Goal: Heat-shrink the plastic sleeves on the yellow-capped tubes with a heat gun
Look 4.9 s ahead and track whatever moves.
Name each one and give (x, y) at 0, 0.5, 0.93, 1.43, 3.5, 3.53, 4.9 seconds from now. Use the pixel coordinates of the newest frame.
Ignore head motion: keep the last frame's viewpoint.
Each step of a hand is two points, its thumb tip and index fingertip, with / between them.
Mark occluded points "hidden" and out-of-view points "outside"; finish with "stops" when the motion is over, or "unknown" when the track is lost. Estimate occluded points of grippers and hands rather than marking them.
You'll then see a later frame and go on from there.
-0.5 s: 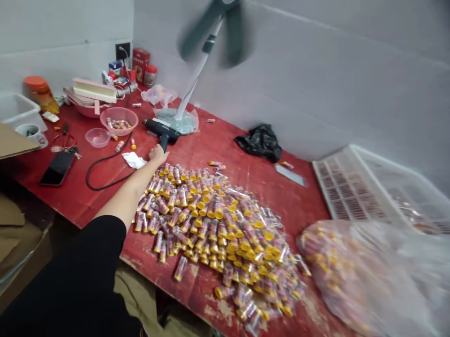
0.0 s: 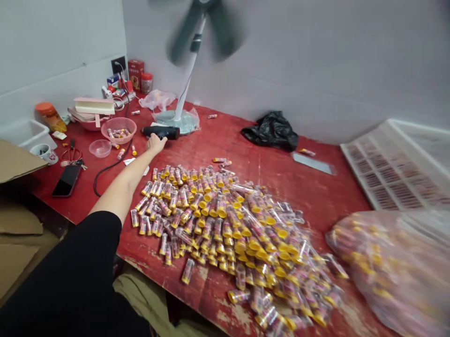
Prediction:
black heat gun: (160, 133) (156, 113) outside outside (228, 241) (225, 236) (147, 171)
left hand: (164, 138)/(155, 137) (137, 165)/(130, 164) outside outside (134, 230)/(134, 209) (134, 230)/(135, 208) (133, 209)/(142, 194)

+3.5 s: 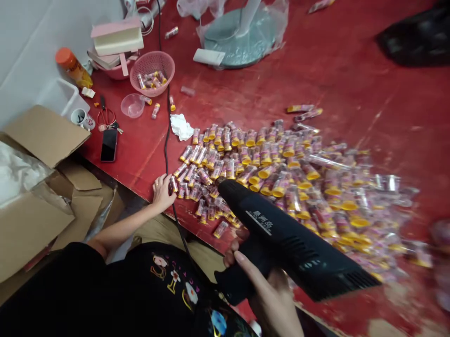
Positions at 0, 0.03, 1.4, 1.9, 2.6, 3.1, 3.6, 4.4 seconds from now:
black heat gun: (285, 241) (284, 239) (222, 230) (215, 215) (357, 223) (229, 199) (254, 194) (252, 150)
left hand: (173, 193)/(172, 175) (173, 193)/(172, 173) (170, 174)/(178, 158) (169, 172)/(177, 159) outside (146, 183)/(147, 187) (169, 188)/(172, 195) (187, 140)/(192, 139)
right hand: (235, 253)/(238, 248) (232, 249)/(236, 246) (164, 205)/(180, 222) (155, 195)/(168, 216) (245, 179)/(250, 193) (176, 190)/(194, 207) (194, 187)/(206, 202) (197, 158)/(208, 180)

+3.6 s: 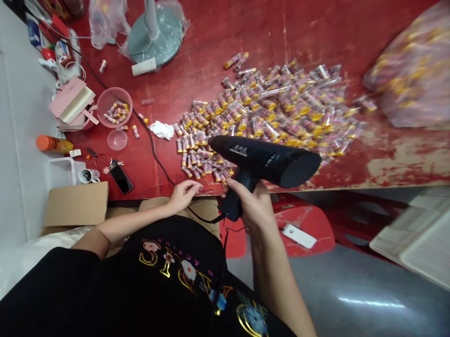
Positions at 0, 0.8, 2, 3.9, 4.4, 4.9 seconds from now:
black heat gun: (259, 160) (240, 138) (247, 121) (208, 115) (224, 169) (225, 187)
left hand: (200, 185)/(203, 187) (178, 141)/(180, 137) (176, 143)/(182, 141) unknown
right hand: (226, 178)/(235, 180) (214, 161)/(226, 167) (214, 150)/(223, 156) (190, 140)/(201, 140) (201, 186)/(214, 192) (203, 200)/(213, 203)

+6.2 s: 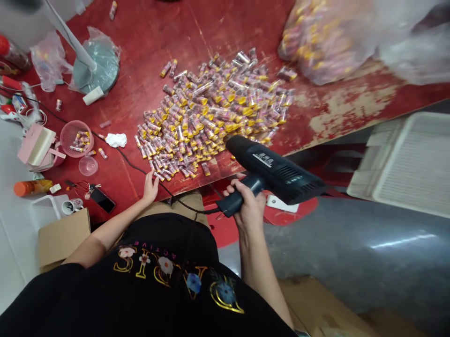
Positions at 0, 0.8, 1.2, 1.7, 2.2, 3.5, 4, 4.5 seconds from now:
black heat gun: (269, 169) (330, 129) (306, 134) (264, 174) (299, 170) (330, 165) (357, 131) (350, 135)
left hand: (158, 176)/(157, 170) (191, 169)/(197, 168) (180, 167)/(184, 168) (167, 186)/(160, 197) (169, 181)/(159, 189) (184, 169)/(177, 176) (190, 154)/(180, 165) (185, 158)/(176, 168)
right hand: (234, 182)/(237, 177) (279, 153)/(277, 154) (258, 155)/(261, 156) (243, 180)/(241, 179) (270, 172)/(268, 170) (298, 162)/(296, 164) (314, 130)/(317, 132) (307, 136)/(308, 139)

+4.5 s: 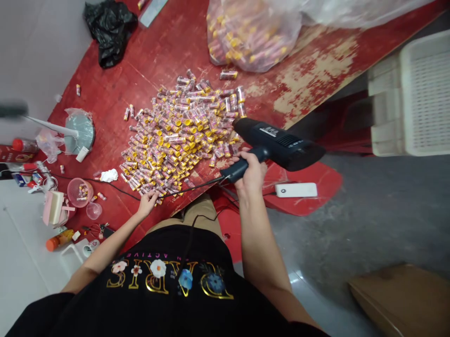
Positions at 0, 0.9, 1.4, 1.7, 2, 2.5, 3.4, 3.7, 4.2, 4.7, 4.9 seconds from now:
black heat gun: (274, 144) (251, 183) (240, 185) (245, 178) (224, 189) (223, 198) (214, 204) (216, 197) (220, 198) (226, 196) (210, 205)
left hand: (159, 191)/(156, 201) (156, 202)/(152, 212) (152, 208)/(148, 217) (153, 211)/(149, 220) (146, 214)/(143, 222) (144, 218)/(142, 226) (146, 221)/(142, 230) (145, 221)/(141, 230) (148, 223)/(143, 232) (151, 220)/(149, 229) (148, 223)/(148, 232)
right hand: (240, 153)/(246, 153) (230, 191)/(232, 186) (221, 191)/(224, 187) (227, 185)/(230, 181) (214, 198)/(217, 194) (208, 205)/(211, 201) (201, 213)/(203, 209) (203, 205)/(207, 201) (207, 206)/(210, 202) (212, 203)/(215, 200) (200, 215)/(202, 210)

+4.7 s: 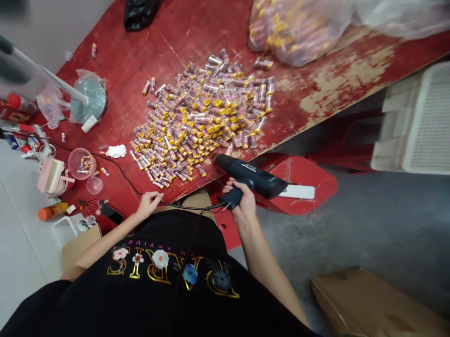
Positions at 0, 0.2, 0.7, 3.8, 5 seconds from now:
black heat gun: (250, 177) (231, 184) (242, 155) hidden (142, 69)
left hand: (163, 194)/(159, 204) (160, 197)/(157, 207) (158, 195)/(157, 205) (138, 170)/(142, 167) (146, 175)/(149, 172)
right hand: (232, 183)/(234, 180) (219, 193)/(219, 189) (221, 173)/(225, 168) unknown

